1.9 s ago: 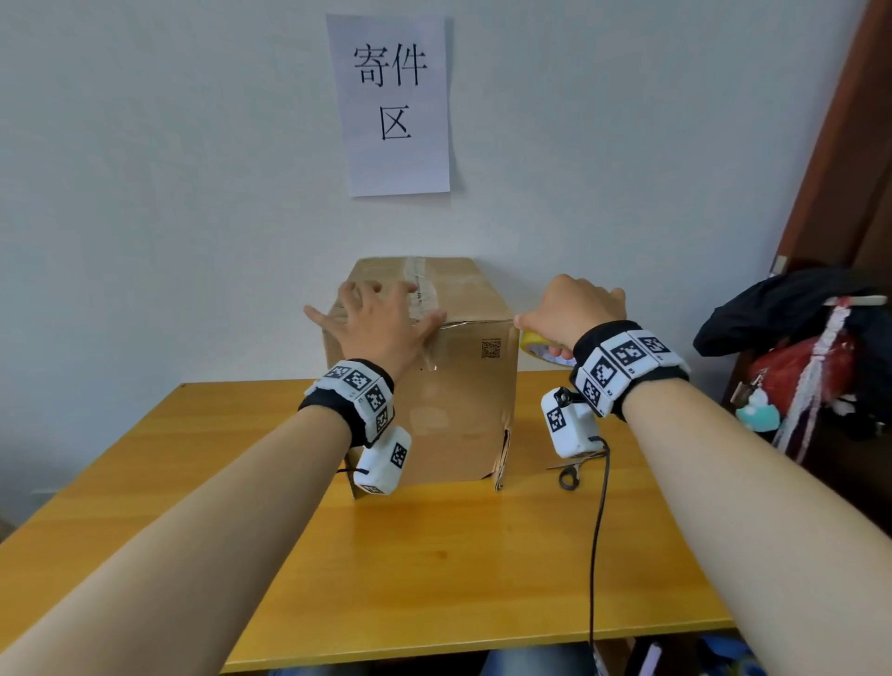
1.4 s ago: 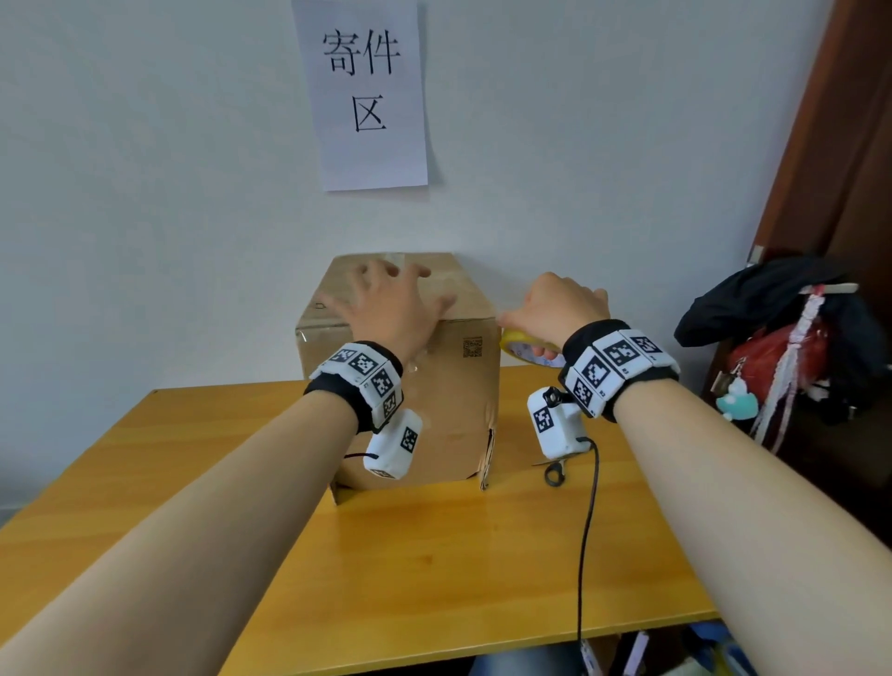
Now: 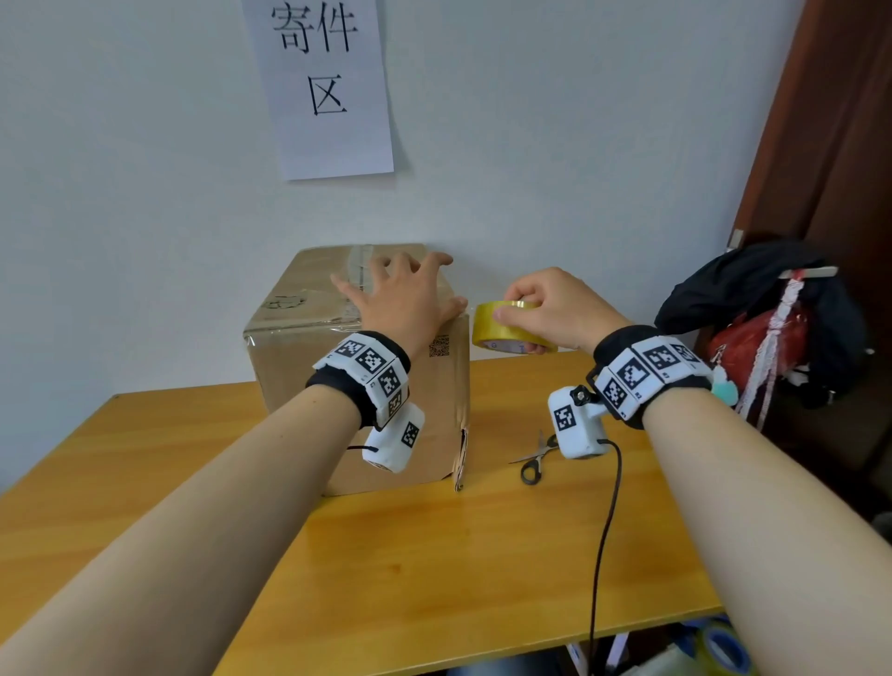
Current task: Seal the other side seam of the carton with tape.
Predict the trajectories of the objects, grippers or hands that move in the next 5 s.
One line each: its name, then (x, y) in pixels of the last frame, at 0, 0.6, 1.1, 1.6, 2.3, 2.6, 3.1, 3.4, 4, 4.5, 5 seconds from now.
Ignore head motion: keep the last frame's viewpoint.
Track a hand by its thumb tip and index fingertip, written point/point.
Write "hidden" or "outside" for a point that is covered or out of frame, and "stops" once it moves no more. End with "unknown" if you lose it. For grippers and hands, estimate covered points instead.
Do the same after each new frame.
brown cardboard carton: (360, 365) (360, 365) (360, 365) (360, 365) (360, 365) (360, 365) (320, 388) (275, 388) stops
yellowish packing tape roll: (507, 326) (532, 346) (494, 345) (492, 352) (487, 358) (480, 361) (447, 374) (398, 387) (401, 391) (415, 375) (426, 382)
left hand: (465, 294)/(444, 257) (468, 295)/(449, 261) (452, 294)/(426, 264) (404, 338)/(363, 277) (275, 318)/(234, 281) (218, 340)/(195, 325) (230, 293)/(219, 261) (367, 341)/(353, 292) (352, 339)/(366, 341) (363, 335)/(364, 346) (364, 336)/(363, 345)
right hand: (494, 311)/(501, 322) (497, 310)/(528, 329) (458, 311)/(490, 324) (460, 315)/(496, 333) (459, 320)/(490, 343) (447, 323)/(481, 349) (407, 329)/(443, 358) (361, 343)/(395, 359) (383, 361)/(397, 378) (387, 353)/(405, 366) (395, 346)/(420, 365)

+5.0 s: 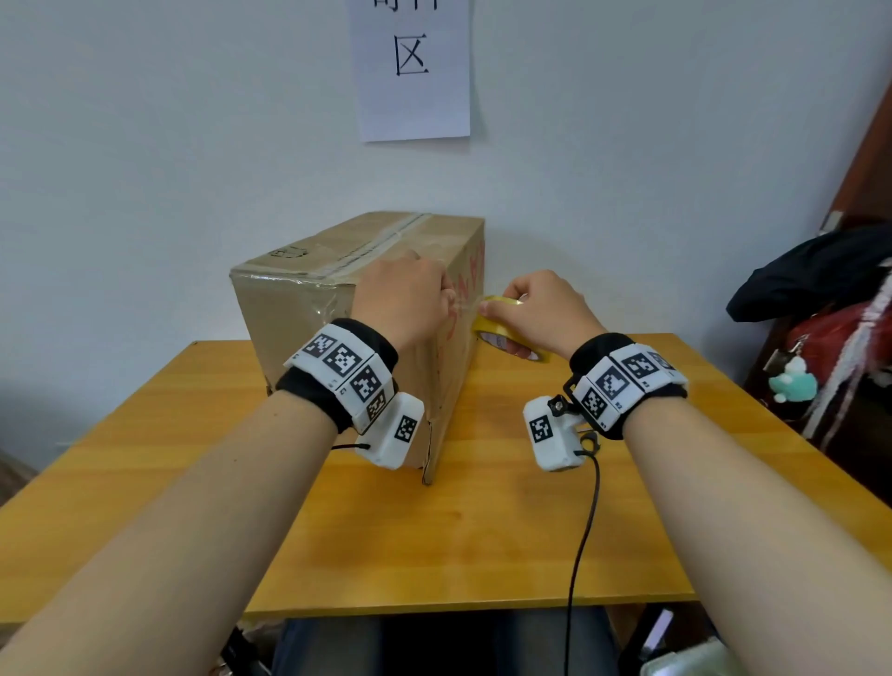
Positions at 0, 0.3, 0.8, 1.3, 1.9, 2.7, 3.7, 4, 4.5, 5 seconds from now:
yellowish packing tape roll: (507, 334) (505, 338) (501, 340) (502, 334) (485, 337) (481, 348) (496, 333) (496, 335) (494, 346) (504, 352)
black-handled scissors: (588, 443) (588, 443) (588, 443) (588, 443) (588, 443) (588, 443) (592, 435) (587, 426) (592, 349) (515, 281)
left hand: (451, 284)/(448, 294) (451, 285)/(445, 294) (450, 284)/(440, 286) (448, 278)/(450, 282) (438, 287)/(440, 244) (479, 356)/(489, 361) (500, 321)/(501, 333) (503, 324)/(502, 332) (493, 322)/(498, 333) (494, 319)/(511, 339)
right hand: (481, 297)/(501, 318) (483, 291)/(512, 317) (476, 291)/(498, 315) (481, 283)/(502, 315) (458, 291)/(485, 317) (452, 317)/(481, 322) (578, 425)/(605, 437) (574, 440)/(600, 447) (574, 355)/(568, 358) (511, 288)/(525, 300)

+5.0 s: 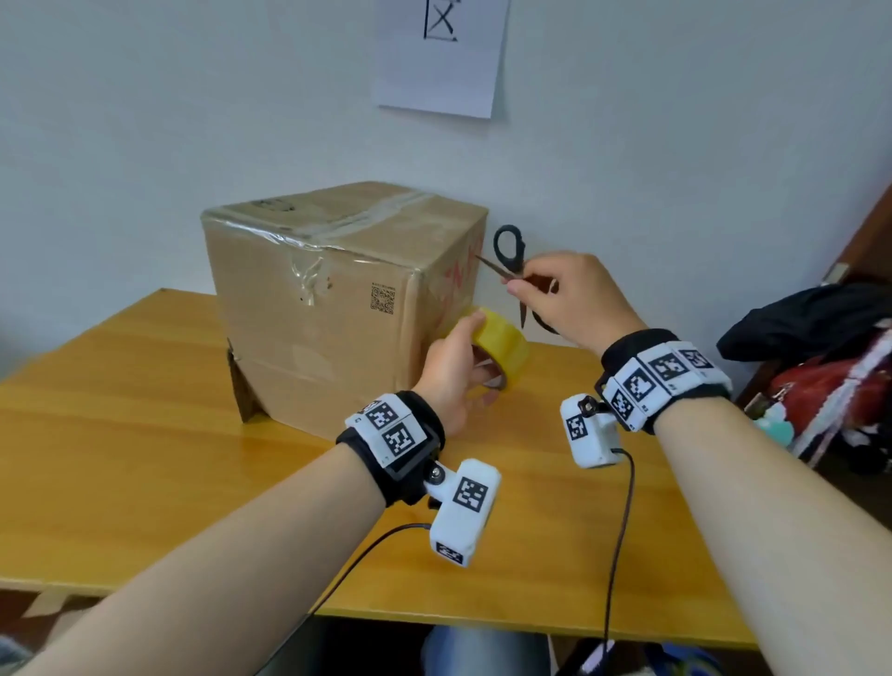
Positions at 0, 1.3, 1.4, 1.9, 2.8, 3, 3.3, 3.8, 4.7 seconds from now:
yellowish packing tape roll: (491, 350) (488, 359) (487, 358) (504, 394) (520, 425) (514, 431) (499, 431) stops
black-handled scissors: (516, 275) (461, 309) (464, 306) (528, 315) (564, 437) (564, 437) (564, 437) hidden hidden
left hand: (485, 312)/(500, 337) (475, 310)/(490, 328) (474, 313)/(493, 328) (505, 351)/(522, 382) (528, 430)/(531, 410) (518, 422)/(531, 427) (544, 316)/(576, 313) (362, 136)/(388, 160) (293, 249)/(222, 189)
right hand: (509, 282)/(522, 298) (475, 296)/(468, 293) (481, 292)/(474, 290) (536, 325)/(539, 321) (575, 394)/(572, 403) (574, 372)/(563, 388) (571, 294)/(559, 328) (458, 211)/(438, 257) (430, 255)/(414, 306)

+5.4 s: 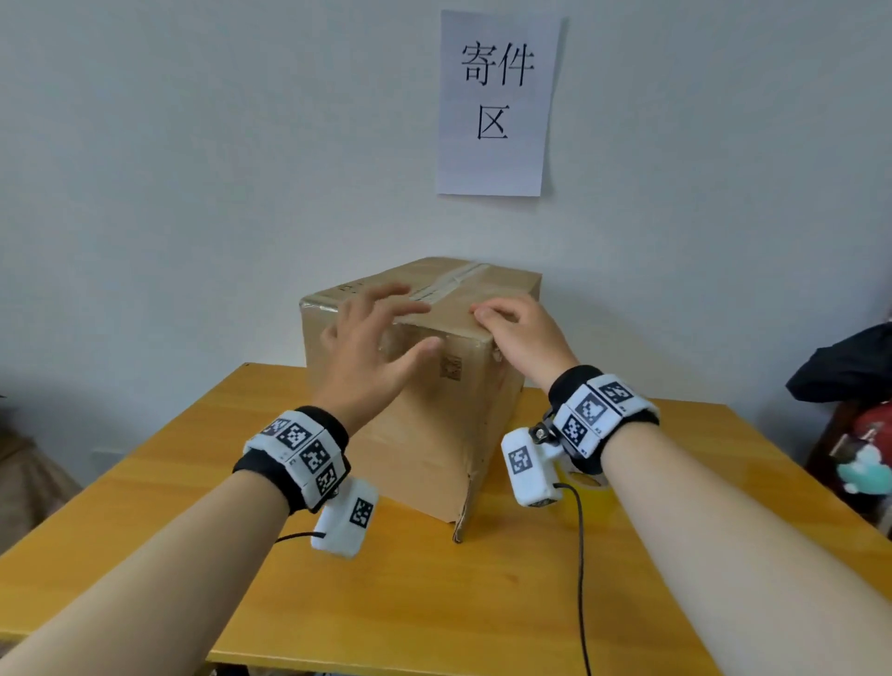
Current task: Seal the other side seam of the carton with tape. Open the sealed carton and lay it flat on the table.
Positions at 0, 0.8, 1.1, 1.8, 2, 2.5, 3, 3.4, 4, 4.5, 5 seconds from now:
brown cardboard carton: (422, 383) (421, 383) (406, 367) (414, 364) (416, 365) (406, 349) (421, 335) (423, 359) (426, 381) (429, 382) (436, 367)
left hand: (435, 338)/(429, 307) (333, 327)/(337, 327) (263, 312)/(290, 296) (297, 325)/(301, 339) (292, 341)/(291, 356) (277, 321)/(263, 306) (303, 339)/(274, 314) (302, 333)/(286, 322) (336, 382)/(265, 333) (326, 437)/(324, 428) (304, 388)/(305, 385)
right hand: (480, 305)/(467, 308) (518, 299)/(507, 292) (538, 297)/(536, 286) (554, 329)/(529, 350) (553, 348)/(541, 373) (550, 335)/(544, 338) (548, 355)/(541, 357) (554, 367)/(548, 368) (538, 408)/(544, 383) (526, 431)/(540, 436) (556, 387)/(565, 403)

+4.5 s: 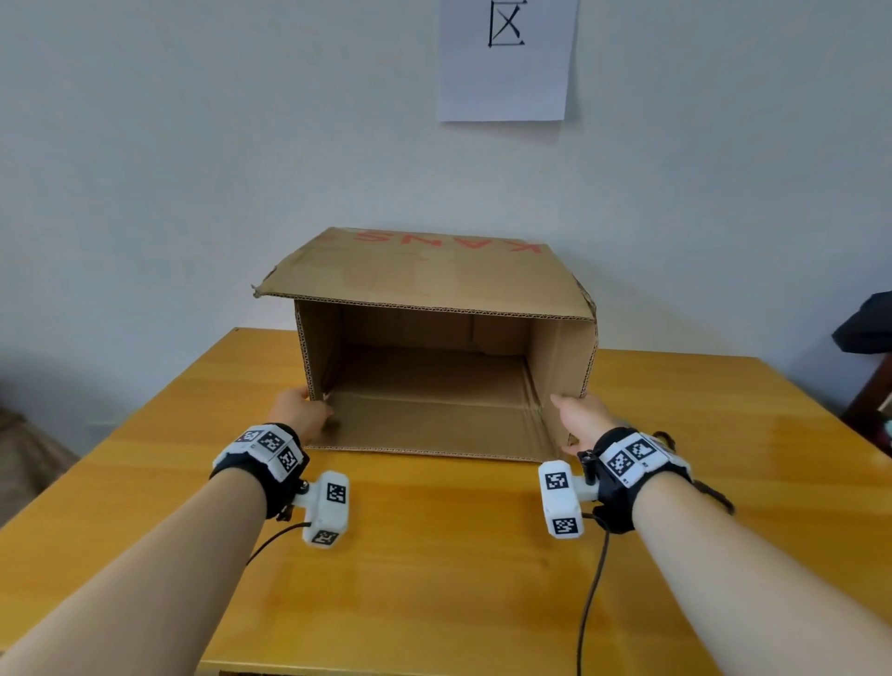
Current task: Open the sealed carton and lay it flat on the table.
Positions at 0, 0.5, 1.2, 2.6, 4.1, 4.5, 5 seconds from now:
brown cardboard carton: (439, 346) (448, 329) (464, 302) (457, 310) (457, 310) (457, 310) (473, 309)
yellowish packing tape roll: hidden hidden hidden (455, 434) (433, 458) stops
black-handled scissors: (693, 481) hidden hidden (500, 490) (518, 473) stops
left hand: (326, 411)/(324, 401) (296, 359)/(298, 355) (347, 298)/(302, 243) (446, 430)/(412, 432) (438, 454)/(414, 455) (370, 370)/(309, 364) (388, 362)/(342, 338)
right hand: (552, 399)/(566, 403) (592, 350)/(599, 367) (638, 309)/(646, 282) (471, 455)/(468, 428) (504, 485)/(539, 487) (536, 414)/(571, 410) (561, 379)/(596, 364)

